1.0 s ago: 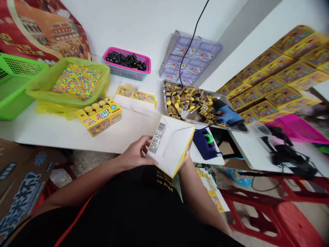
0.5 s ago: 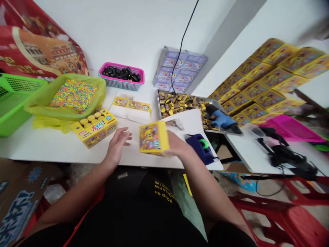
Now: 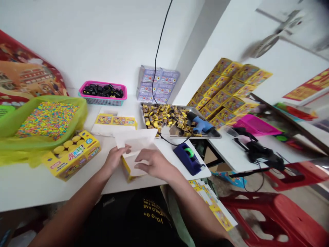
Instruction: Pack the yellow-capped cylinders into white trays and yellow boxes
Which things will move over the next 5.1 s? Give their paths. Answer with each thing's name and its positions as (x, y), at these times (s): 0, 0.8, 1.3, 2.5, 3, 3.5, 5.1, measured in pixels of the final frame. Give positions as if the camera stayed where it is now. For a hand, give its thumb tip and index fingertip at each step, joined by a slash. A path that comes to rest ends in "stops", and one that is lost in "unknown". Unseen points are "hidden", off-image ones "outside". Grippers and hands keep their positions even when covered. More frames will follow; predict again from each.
yellow cardboard box with window lid: (135, 158) (134, 140) (133, 136) (143, 145) (144, 149) (143, 146) hidden
left hand: (128, 147)/(129, 146) (119, 134)/(123, 135) (122, 131)/(122, 129) (130, 145)/(130, 136) (132, 144)/(131, 137) (129, 145)/(130, 137) unknown
right hand: (138, 160)/(138, 158) (158, 129)/(155, 121) (158, 128)/(159, 125) (132, 152)/(132, 149) unknown

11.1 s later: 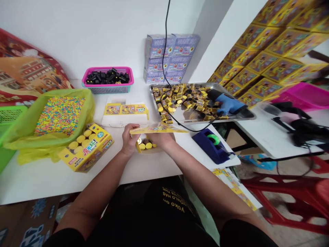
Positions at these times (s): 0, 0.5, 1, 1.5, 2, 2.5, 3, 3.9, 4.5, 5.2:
right hand: (141, 131)/(139, 129) (161, 137)/(159, 136) (165, 139)/(159, 138) (193, 108)/(192, 109) (182, 100)/(189, 95) (178, 107)/(184, 102) (178, 106)/(182, 104) unknown

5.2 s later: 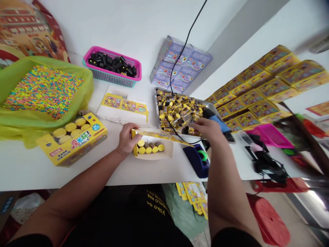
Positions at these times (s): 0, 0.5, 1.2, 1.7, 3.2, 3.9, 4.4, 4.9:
yellow-capped cylinder: hidden (193, 127) (148, 139) (148, 139) (146, 143) (150, 144) stops
yellow-capped cylinder: hidden hidden hidden hidden hidden hidden (181, 124) (195, 152)
right hand: (189, 126)/(191, 130) (191, 126)/(197, 125) (150, 143)/(144, 138) (145, 143)/(141, 137) (149, 143)/(142, 135) (160, 152)/(157, 151) (175, 120)/(178, 121) (193, 151)/(203, 150)

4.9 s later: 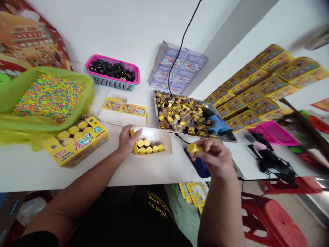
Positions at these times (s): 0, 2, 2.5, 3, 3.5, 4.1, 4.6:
yellow cardboard box with window lid: (151, 141) hidden hidden (152, 142) (154, 150) (154, 147) (160, 148)
yellow-capped cylinder: (193, 150) (161, 149) stops
right hand: (192, 149)/(202, 148) (202, 118)/(200, 117) (166, 144)/(163, 141) (191, 138)/(188, 140) (173, 121)/(171, 113) (174, 120)/(173, 117) (212, 154)/(205, 147)

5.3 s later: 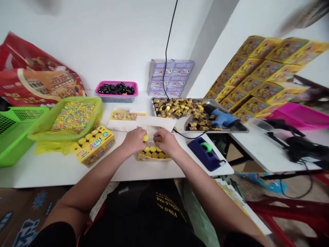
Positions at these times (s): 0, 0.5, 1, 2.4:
yellow-capped cylinder: (158, 139) (146, 143) (146, 143) hidden
left hand: (144, 142)/(145, 141) (140, 138)/(143, 137) (139, 129)/(142, 131) (170, 152)/(166, 137)
right hand: (156, 143)/(153, 138) (150, 145)/(145, 141) (185, 113)/(183, 115) (169, 149)/(171, 143)

